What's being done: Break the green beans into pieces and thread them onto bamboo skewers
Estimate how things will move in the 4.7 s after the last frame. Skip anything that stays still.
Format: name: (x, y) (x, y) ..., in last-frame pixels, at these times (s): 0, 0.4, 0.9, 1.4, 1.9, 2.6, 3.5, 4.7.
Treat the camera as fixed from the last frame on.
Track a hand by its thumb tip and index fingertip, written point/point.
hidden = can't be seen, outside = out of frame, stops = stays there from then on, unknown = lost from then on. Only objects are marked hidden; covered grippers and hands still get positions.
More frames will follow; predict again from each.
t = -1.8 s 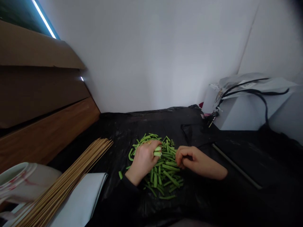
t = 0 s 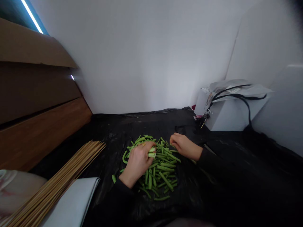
right hand: (174, 143)/(171, 146) (167, 146)/(166, 144) (173, 140)/(172, 140) (172, 148)/(168, 150) (177, 142)/(175, 142) (179, 146)/(174, 147) (170, 145)/(167, 147) unknown

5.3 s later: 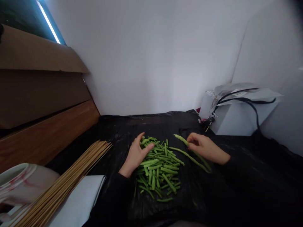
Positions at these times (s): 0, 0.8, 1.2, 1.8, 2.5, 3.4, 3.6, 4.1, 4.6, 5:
long green bean: (195, 153) (168, 141) (163, 143) (158, 146) hidden (163, 146) (163, 145) stops
left hand: (150, 143)/(144, 134) (158, 139)/(159, 132) (160, 145)/(160, 143) (158, 146)/(158, 145) (161, 150)/(162, 151) (161, 148)/(162, 150) (160, 147)/(164, 141) (157, 145)/(159, 142) (160, 142)/(160, 140) (152, 136)/(153, 135)
right hand: (188, 145)/(189, 145) (170, 142)/(166, 143) (166, 147)/(165, 148) (164, 153)/(162, 153) (168, 150)/(167, 154) (165, 151)/(163, 152) (165, 149)/(163, 149) stops

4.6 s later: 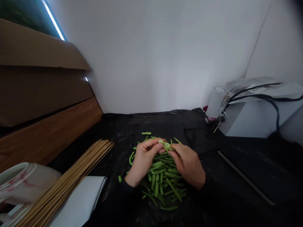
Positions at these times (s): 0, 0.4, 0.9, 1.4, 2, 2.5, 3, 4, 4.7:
long green bean: (168, 147) (169, 147) (173, 144) (168, 147) (169, 151) (174, 152) (183, 139) (168, 147) (169, 152)
left hand: (164, 144)/(165, 141) (155, 138)/(156, 135) (145, 133)/(146, 131) (162, 147)/(164, 140) (164, 152)/(166, 155) (161, 148)/(164, 151) (150, 139)/(149, 145) (160, 148)/(161, 147) (167, 155)/(164, 154)
right hand: (171, 152)/(168, 150) (171, 151)/(169, 150) (173, 148)/(172, 146) (172, 150)/(169, 147) (173, 152)/(168, 145) (175, 152)/(168, 146) (187, 139)/(184, 135) (171, 151)/(168, 143) (169, 154)/(170, 157)

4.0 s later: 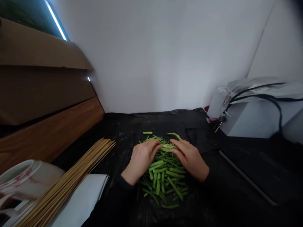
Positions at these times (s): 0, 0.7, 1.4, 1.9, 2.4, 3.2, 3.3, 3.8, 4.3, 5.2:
long green bean: (169, 146) (170, 151) (170, 148) (171, 147) (171, 147) (175, 143) (172, 145) (168, 149) (169, 153) (187, 145)
left hand: (161, 147)/(162, 146) (169, 154)/(165, 153) (167, 148)/(168, 147) (161, 141)/(160, 141) (159, 141)/(159, 139) (163, 148)/(166, 142) (160, 144)/(163, 140) (166, 149)/(164, 151) (167, 152)/(166, 153) (159, 146)/(159, 151)
right hand: (172, 150)/(169, 142) (170, 153)/(172, 155) (172, 154)/(170, 150) (173, 151)/(171, 151) (173, 151)/(171, 150) (178, 146)/(172, 139) (175, 149)/(170, 140) (171, 154)/(166, 146) (173, 155)/(167, 150) (185, 147)/(180, 140)

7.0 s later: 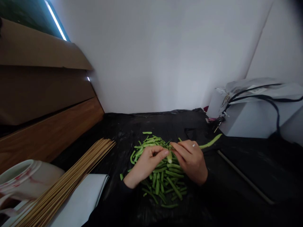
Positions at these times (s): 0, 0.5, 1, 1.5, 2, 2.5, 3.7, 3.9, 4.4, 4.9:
long green bean: (201, 147) (203, 149) (200, 149) (187, 147) (193, 152) (170, 150) (170, 145) (170, 147) (178, 160) (174, 157)
left hand: (169, 151)/(170, 158) (166, 146)/(170, 157) (170, 157)/(166, 157) (161, 148)/(161, 144) (167, 153)/(169, 148) (164, 151)/(166, 151) (161, 147)/(158, 152) (160, 146)/(157, 151) (163, 148)/(161, 152) (163, 157)/(164, 161)
right hand: (174, 150)/(170, 145) (174, 153)/(168, 146) (176, 148)/(171, 141) (175, 148)/(171, 139) (171, 155)/(167, 142) (175, 153)/(172, 148) (176, 149)/(173, 147) (172, 153)/(171, 155) (171, 151)/(169, 155) (170, 159)/(170, 160)

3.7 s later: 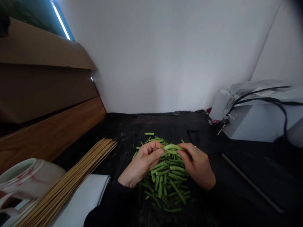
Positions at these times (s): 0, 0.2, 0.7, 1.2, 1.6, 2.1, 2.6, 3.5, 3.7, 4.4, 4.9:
long green bean: (174, 147) (174, 150) (183, 163) (178, 159) (171, 161) (174, 152) (180, 169) (189, 157) (188, 152) (192, 156) (183, 166)
left hand: (166, 149)/(161, 154) (165, 148)/(161, 153) (167, 150)/(164, 154) (167, 159)/(167, 163) (167, 160)/(168, 162) (163, 151)/(159, 152) (170, 152)/(168, 154) (153, 145)/(149, 151) (148, 142)/(144, 149) (142, 140)/(137, 141) (166, 147)/(166, 148)
right hand: (180, 152)/(177, 149) (176, 155)/(175, 158) (176, 154)/(173, 157) (174, 161)/(173, 162) (175, 164)/(170, 164) (176, 158)/(174, 153) (174, 156)/(174, 159) (186, 140)/(183, 144) (185, 140)/(183, 145) (187, 139)/(183, 142) (172, 154)/(171, 159)

